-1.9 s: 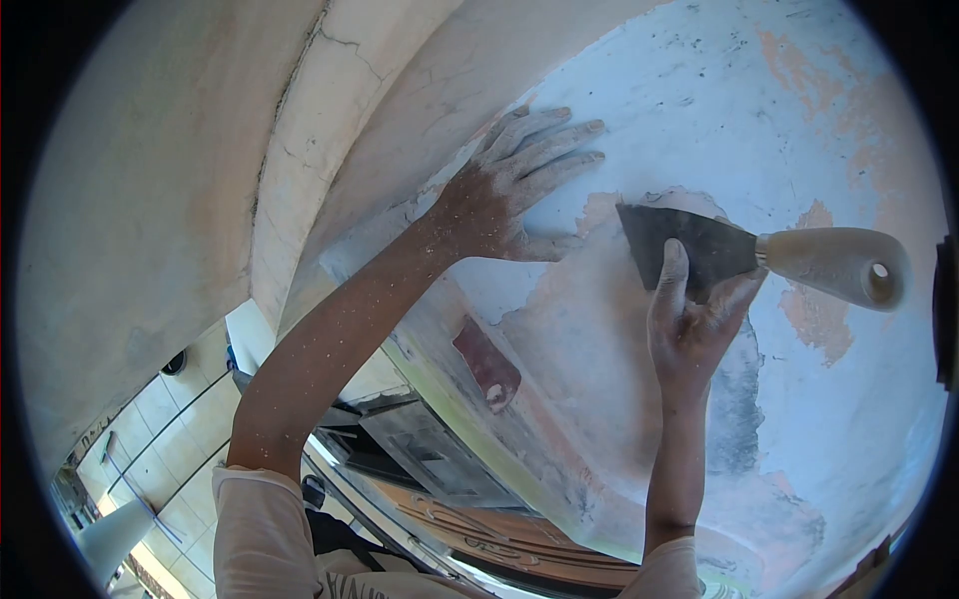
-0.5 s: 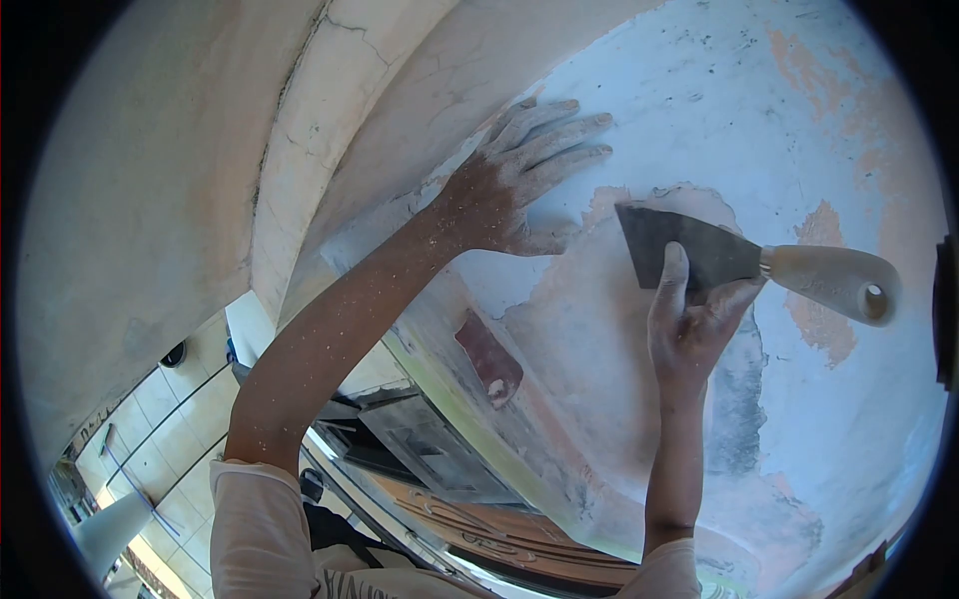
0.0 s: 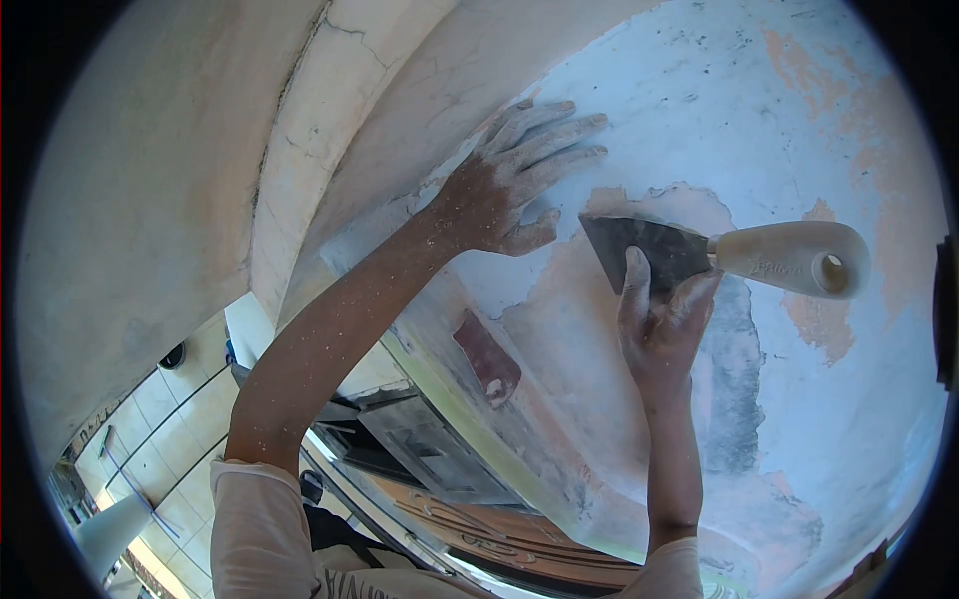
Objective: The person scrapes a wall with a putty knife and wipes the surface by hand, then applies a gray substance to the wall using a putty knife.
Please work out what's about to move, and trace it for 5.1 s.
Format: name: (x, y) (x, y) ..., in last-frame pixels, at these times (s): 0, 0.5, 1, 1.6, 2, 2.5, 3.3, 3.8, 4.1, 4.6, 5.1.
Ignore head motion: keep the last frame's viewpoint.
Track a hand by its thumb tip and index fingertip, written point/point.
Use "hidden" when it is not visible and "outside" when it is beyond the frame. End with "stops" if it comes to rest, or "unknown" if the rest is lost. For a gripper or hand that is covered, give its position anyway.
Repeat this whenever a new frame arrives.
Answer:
putty knife with cream handle: (704, 252) (723, 233) (761, 239) (786, 244) (772, 226) (744, 222) (765, 412) (693, 526) (670, 546) (662, 544) (647, 532)
left hand: (562, 215)/(600, 156) (563, 215)/(602, 153) (564, 212)/(600, 154) (560, 209)/(599, 154) (551, 207)/(600, 155) (549, 204)/(598, 154) (561, 193)/(592, 144) (573, 209)/(584, 134) (633, 337)/(636, 237) (620, 269)/(603, 166) (551, 292)/(562, 222)
right hand: (647, 255)/(723, 224) (651, 243)/(732, 211) (669, 222)/(759, 202) (685, 232)/(767, 208) (681, 225)/(761, 197) (672, 231)/(757, 197) (707, 407)/(743, 388) (684, 527)/(682, 502) (670, 538)/(661, 524) (659, 534)/(658, 519) (640, 526)/(643, 511)

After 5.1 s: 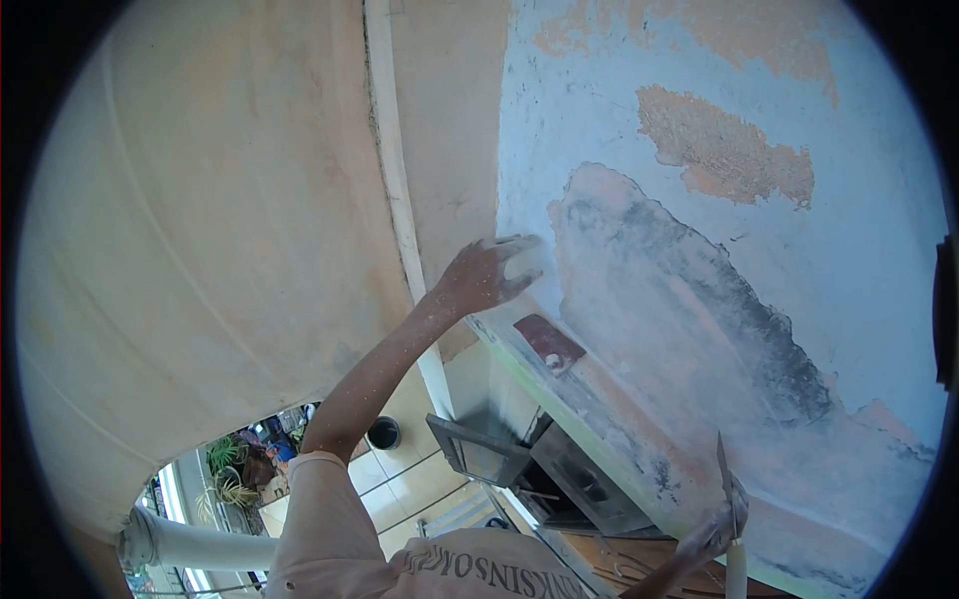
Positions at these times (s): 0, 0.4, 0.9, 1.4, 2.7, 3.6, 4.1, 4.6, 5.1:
putty knife with cream handle: (733, 520) (743, 523) (678, 342) (552, 161) (519, 144) (512, 128) (503, 147) (521, 140) (496, 164)
left hand: (535, 275)/(532, 235) (439, 124)/(458, 95) (443, 143)/(433, 123) (433, 147)/(409, 134) (419, 204)/(415, 196) (430, 210)/(419, 199) (427, 215)/(420, 201) (436, 218)/(424, 202) (438, 219)/(423, 203)
right hand: (723, 510)/(730, 493) (730, 509)/(737, 494) (627, 339)/(655, 322) (527, 182)/(533, 162) (509, 166)/(509, 138) (502, 157)/(503, 127) (500, 172)/(498, 159) (508, 176)/(506, 144) (498, 180)/(492, 142)

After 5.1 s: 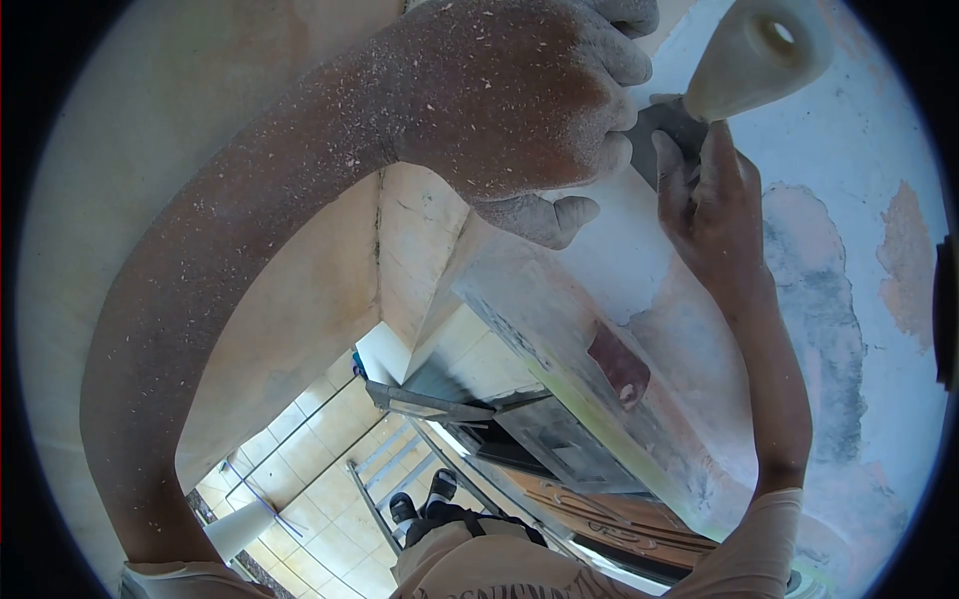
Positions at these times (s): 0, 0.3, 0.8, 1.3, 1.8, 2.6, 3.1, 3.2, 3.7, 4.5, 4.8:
putty knife with cream handle: (689, 111) (705, 110) (712, 99) (677, 119) (688, 123) (691, 121) (704, 112) (711, 106) (705, 105) (691, 111) (679, 129)
left hand: (547, 183)/(532, 139) (555, 186)/(537, 140) (563, 185)/(539, 134) (557, 180)/(541, 130) (557, 181)/(542, 136) (551, 175)/(541, 139) (550, 159)/(541, 127) (546, 148)/(540, 120) (547, 156)/(544, 131) (543, 156)/(541, 128) (546, 161)/(548, 135)
right hand: (674, 138)/(704, 74) (673, 139)/(705, 76) (666, 146)/(694, 82) (649, 158)/(671, 92) (652, 156)/(677, 94) (651, 150)/(680, 95) (661, 143)/(694, 90) (660, 143)/(690, 91) (661, 135)/(696, 81) (648, 143)/(672, 112) (644, 152)/(667, 124)

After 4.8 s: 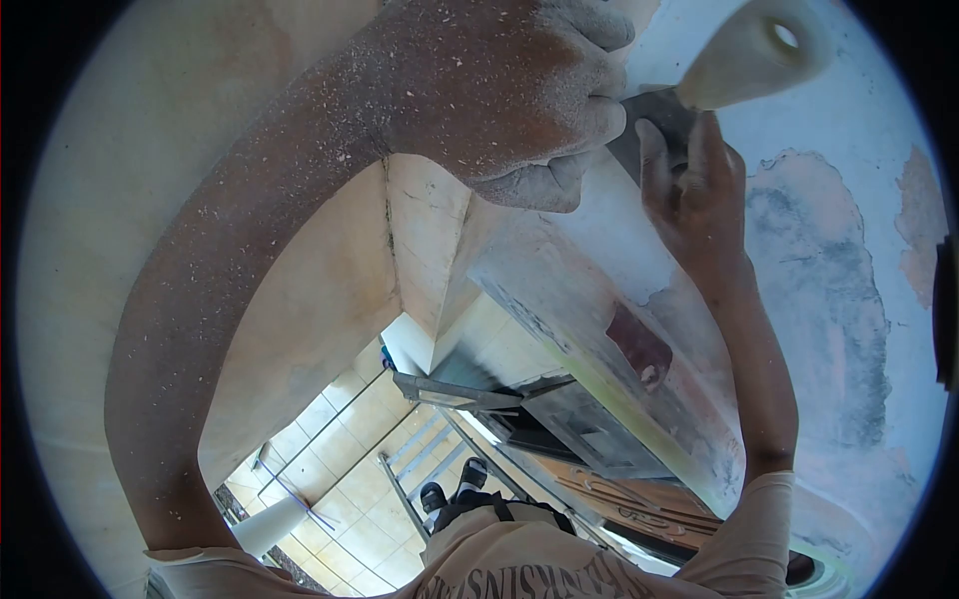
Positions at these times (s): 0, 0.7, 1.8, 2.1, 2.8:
putty knife with cream handle: (679, 99) (676, 101) (687, 98) (784, 68) (845, 36)
right hand: (646, 125)/(666, 95) (643, 133)/(674, 96) (645, 135)/(670, 105) (693, 86)/(726, 51) (767, 26)/(791, 38)

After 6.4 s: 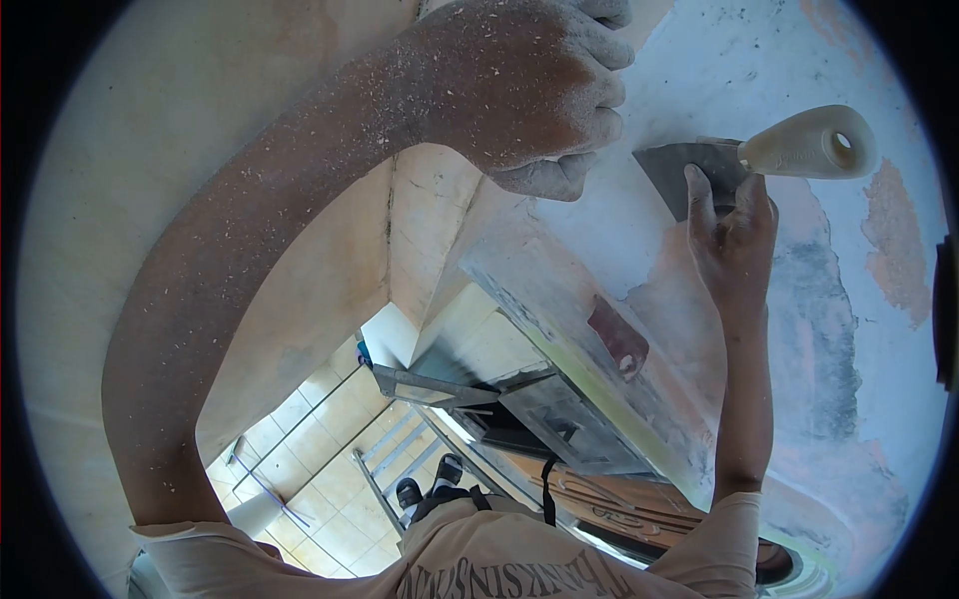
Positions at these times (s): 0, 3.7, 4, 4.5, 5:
putty knife with cream handle: (737, 156) (726, 108) (690, 123) (628, 173) (610, 209)
right hand: (682, 181)/(701, 155) (687, 134)/(705, 99) (675, 149)/(685, 107) (597, 199)/(605, 176) (592, 226)/(602, 201)

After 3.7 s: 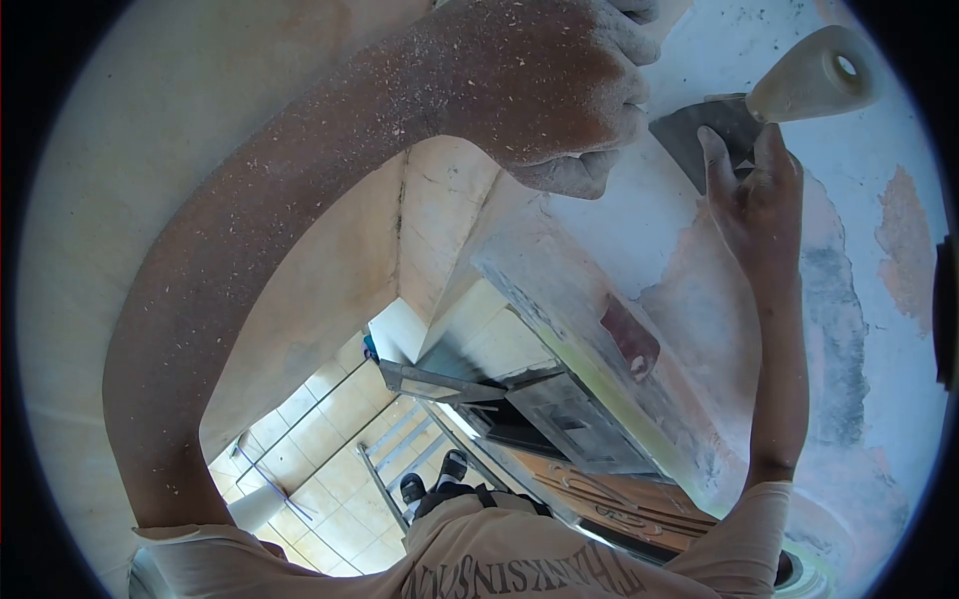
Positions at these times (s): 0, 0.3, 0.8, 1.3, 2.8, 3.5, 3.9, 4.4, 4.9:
putty knife with cream handle: (746, 109) (709, 123) (645, 172) (625, 208) (713, 467) (736, 421) (690, 320) (689, 240) (681, 108)
right hand: (706, 135)/(725, 99) (693, 149)/(704, 107) (612, 197)/(621, 175) (607, 225)/(619, 200) (720, 445)/(731, 438) (717, 373)/(757, 368) (682, 278)/(735, 227) (651, 318)/(701, 249) (650, 156)/(703, 104)

